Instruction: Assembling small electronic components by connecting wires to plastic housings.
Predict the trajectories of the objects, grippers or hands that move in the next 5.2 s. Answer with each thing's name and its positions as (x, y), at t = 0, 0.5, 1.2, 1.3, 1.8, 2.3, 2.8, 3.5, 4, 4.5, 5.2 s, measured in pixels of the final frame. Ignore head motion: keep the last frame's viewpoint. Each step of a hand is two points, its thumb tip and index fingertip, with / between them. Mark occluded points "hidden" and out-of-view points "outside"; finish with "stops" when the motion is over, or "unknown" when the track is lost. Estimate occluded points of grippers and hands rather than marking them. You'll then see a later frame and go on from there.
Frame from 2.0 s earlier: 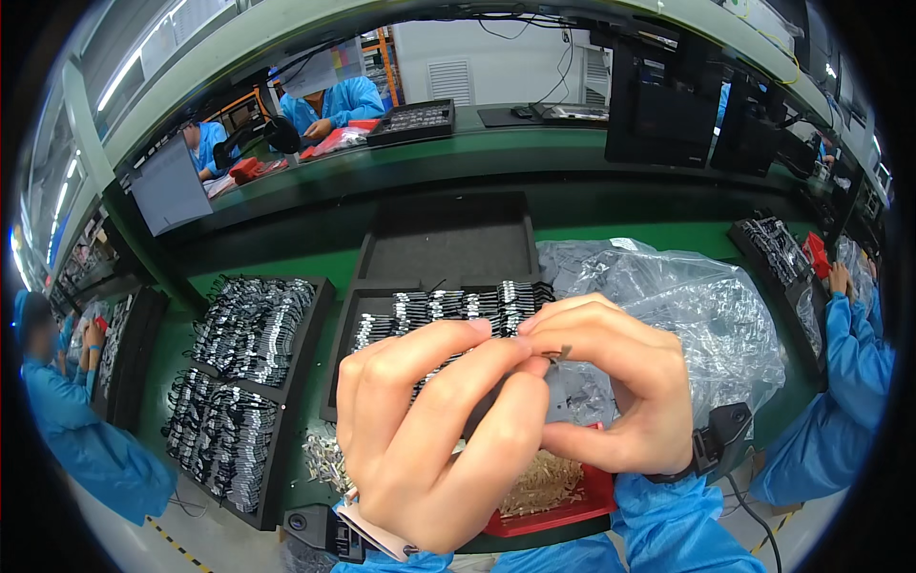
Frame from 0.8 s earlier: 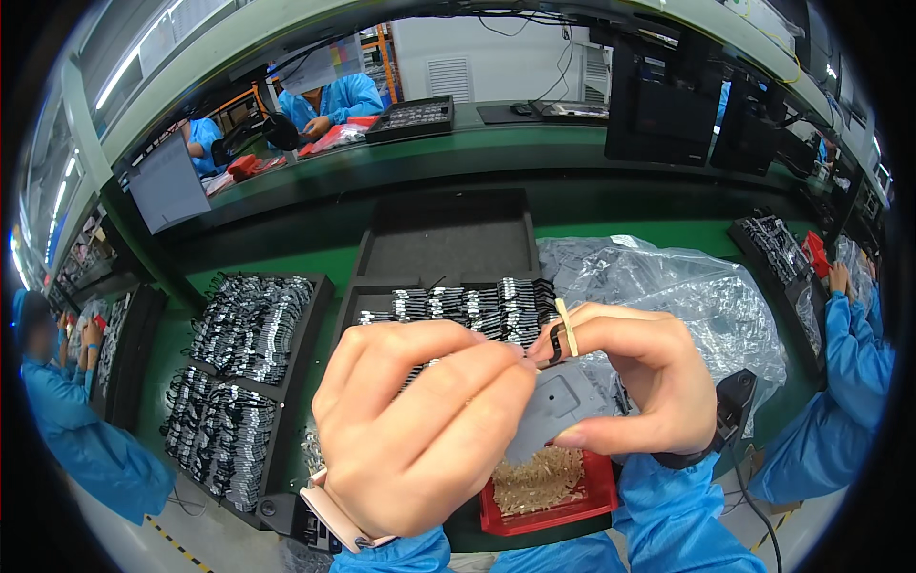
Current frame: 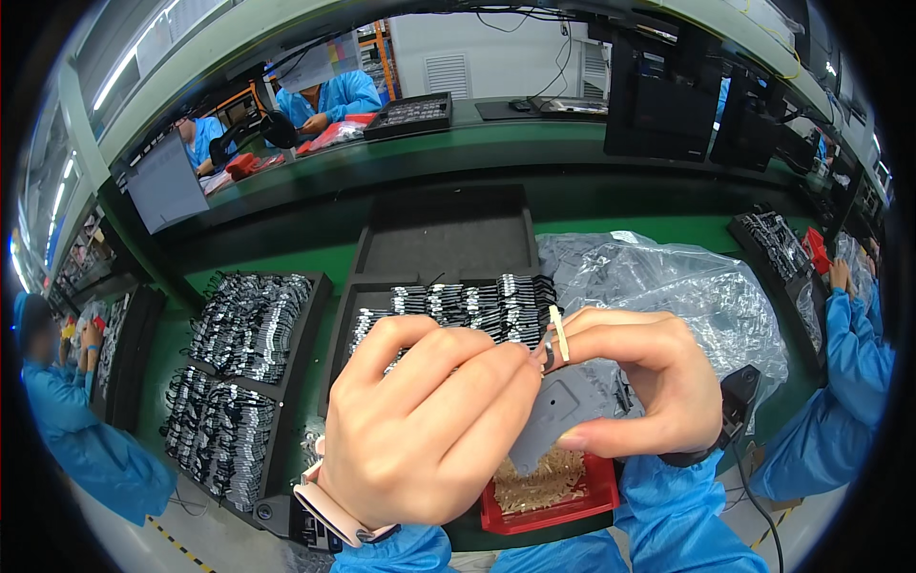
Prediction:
gray plastic housing plate: (564, 411) (563, 400) (584, 425) (581, 429) (573, 436) (563, 441) (578, 425) (679, 254) (672, 274) (667, 278) (659, 285)
black flex cable with adhesive backing: (551, 348) (562, 342) (584, 347) (585, 350) (585, 352) (578, 356) (586, 341) (699, 210) (699, 220) (694, 223) (687, 228)
left hand: (496, 397)/(523, 363) (471, 377)/(490, 363) (496, 377)/(510, 363) (498, 378)/(513, 364) (506, 375)/(515, 359) (493, 374)/(506, 354) (475, 363)/(489, 343) (561, 442)/(566, 435) (557, 448)/(553, 442) stops
right hand: (561, 443)/(554, 365) (577, 429)/(563, 357) (610, 467)/(558, 357) (609, 467)/(556, 364) (591, 481)/(559, 367) (577, 493)/(549, 364) (605, 473)/(563, 346) (704, 277)/(668, 200) (709, 303)/(663, 209) unknown

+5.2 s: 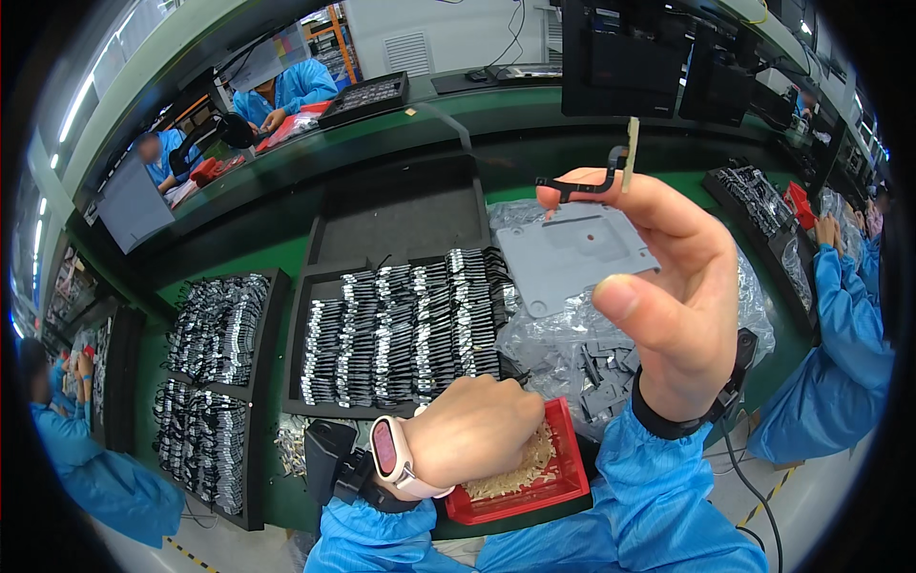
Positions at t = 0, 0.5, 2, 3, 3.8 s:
gray plastic housing plate: (575, 256) (533, 305) (419, 391) (456, 382) (412, 350)
black flex cable with adhesive backing: (608, 180) (446, 207) (481, 470) (447, 422) (386, 378)
left hand: (519, 438)/(506, 430) (463, 391)/(482, 316) (387, 390)/(386, 357) (435, 408)/(429, 358) (433, 365)/(407, 335)
right hand: (615, 305)/(568, 171) (527, 357)/(572, 223) (465, 425)/(455, 374) (487, 382)/(495, 362) (457, 388)/(471, 353)

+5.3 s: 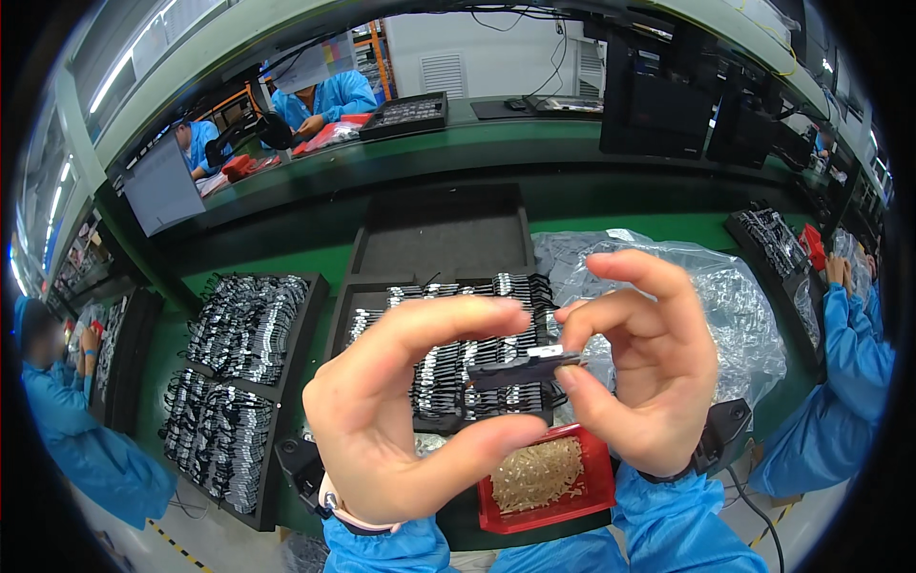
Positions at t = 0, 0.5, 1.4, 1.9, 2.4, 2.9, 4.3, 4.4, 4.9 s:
gray plastic housing plate: (524, 368) (573, 356) (591, 350) (611, 416) (694, 338) (621, 338) (609, 382) (609, 382) (617, 379)
black flex cable with adhesive backing: (515, 380) (559, 384) (578, 377) (626, 376) (673, 373) (613, 360) hidden hidden hidden
left hand: (542, 414)/(480, 289) (526, 369)/(523, 323) (539, 374)/(533, 337) (506, 348)/(500, 335) (544, 457)/(544, 447) (519, 356)/(515, 314) (562, 381)/(576, 363) (562, 380)/(575, 359) (617, 410)/(586, 357)
right hand: (572, 380)/(596, 254) (592, 361)/(638, 214) (583, 356)/(582, 340) (612, 412)/(606, 395) (714, 334)/(687, 340) (644, 341)/(626, 329) (591, 390)/(587, 373) (591, 387)/(588, 372) (599, 402)/(591, 375)

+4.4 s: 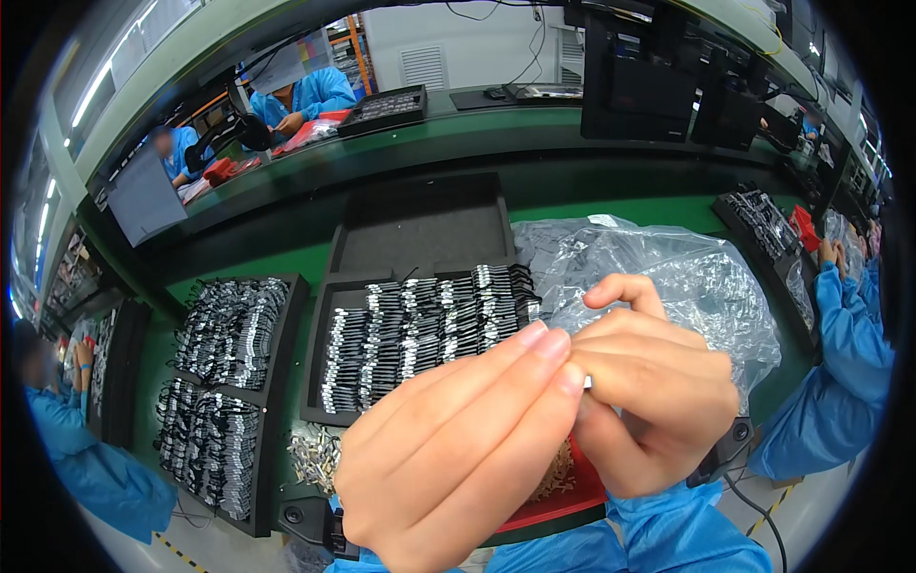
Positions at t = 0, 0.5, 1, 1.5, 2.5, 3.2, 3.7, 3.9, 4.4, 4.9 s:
gray plastic housing plate: (582, 384) (589, 382) (590, 373) (578, 377) (457, 320) (343, 299) hidden hidden hidden hidden
left hand: (529, 383)/(542, 360) (589, 417)/(552, 359) (576, 411)/(540, 366) (544, 405)/(523, 383) (389, 339)/(401, 307) (333, 308)/(338, 299) (331, 382)/(341, 368) (377, 465)/(378, 449) (381, 476)/(383, 466) (378, 458)/(380, 450)
right hand: (565, 389)/(560, 372) (569, 408)/(562, 376) (579, 390)/(565, 364) (545, 390)/(548, 372) (628, 242)/(562, 239) (823, 331)/(792, 209) (825, 333)/(804, 248) (818, 402)/(807, 325) (701, 405)/(691, 379) (644, 379)/(642, 359)

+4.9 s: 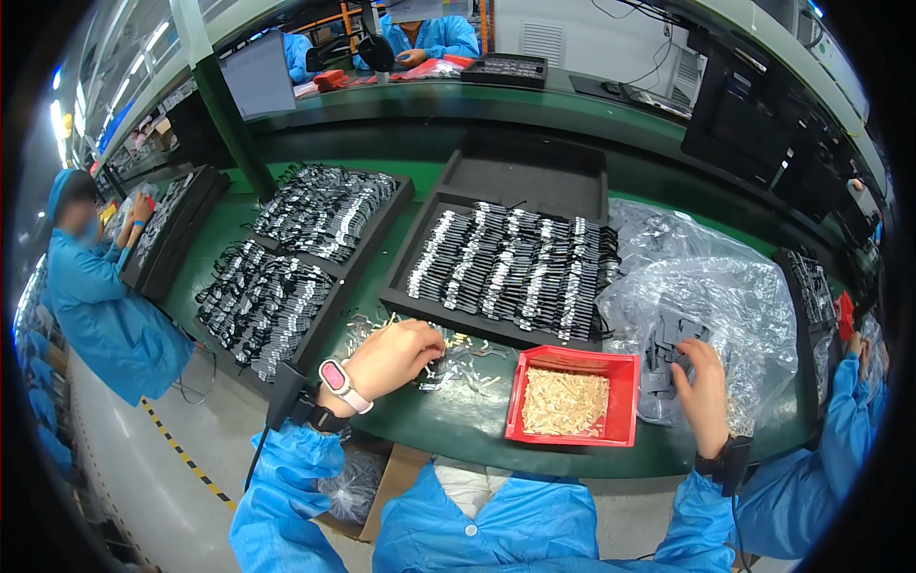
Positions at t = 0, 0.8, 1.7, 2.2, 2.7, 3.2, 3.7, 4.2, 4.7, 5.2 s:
second gray plastic housing plate: hidden (679, 349) (687, 339) (687, 343) (691, 332) hidden hidden hidden (626, 335) (624, 304)
second black flex cable with adhesive backing: (447, 344) (459, 348) (453, 337) (459, 340) (455, 342) (463, 353) (477, 386) (485, 386) (577, 329) (561, 303)
left hand: (435, 357)/(438, 351) (450, 349)/(448, 341) (440, 351)/(444, 334) (445, 355)/(448, 338) (440, 359)/(441, 342) (453, 369)/(449, 337) (466, 396)/(460, 354) (474, 394)/(465, 356) (426, 360)/(424, 343) (451, 312)/(458, 287)
right hand: (680, 366)/(684, 347) (676, 356)/(681, 340) (686, 340)/(693, 343) (697, 339)/(700, 341) (693, 342)/(692, 323) (571, 396)/(573, 381) (491, 412)/(494, 391) (499, 400)/(502, 389) (592, 328)/(589, 323) (590, 308)/(588, 300)

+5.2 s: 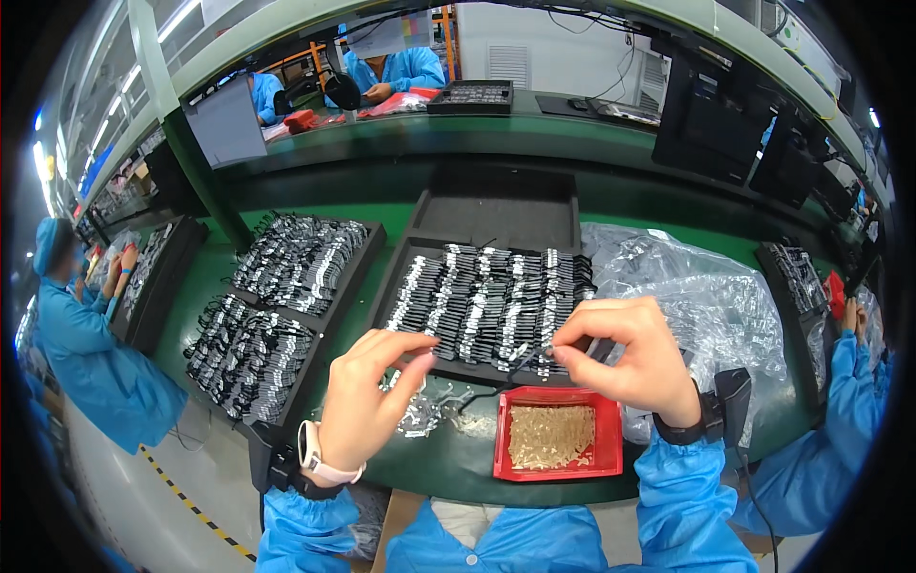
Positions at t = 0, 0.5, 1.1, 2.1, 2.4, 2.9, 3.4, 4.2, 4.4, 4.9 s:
second gray plastic housing plate: (601, 348) (654, 294) (683, 321) (714, 311) (710, 307) (668, 292) (619, 271) (610, 296) (626, 312) (625, 313)
second black flex cable with adhesive backing: (535, 354) (587, 266) (624, 315) (680, 301) (675, 295) (699, 247) (728, 268) (655, 348) (650, 362) (644, 362)
left hand: (426, 368)/(430, 342) (560, 292)/(565, 264) (585, 316)/(591, 290) (590, 385)/(593, 380) (591, 395)/(599, 379) (637, 330)/(636, 296) (613, 286)/(604, 262) (618, 311)/(629, 286) (626, 331)/(636, 297) (637, 318)/(626, 292)
right hand: (566, 355)/(563, 347) (600, 313)/(600, 254) (617, 321)/(616, 304) (663, 309)/(671, 291) (656, 304)/(665, 287) (695, 259)/(683, 248) (736, 276)/(729, 259) (648, 347)/(657, 320) (642, 366)/(654, 337) (636, 361)/(644, 331)

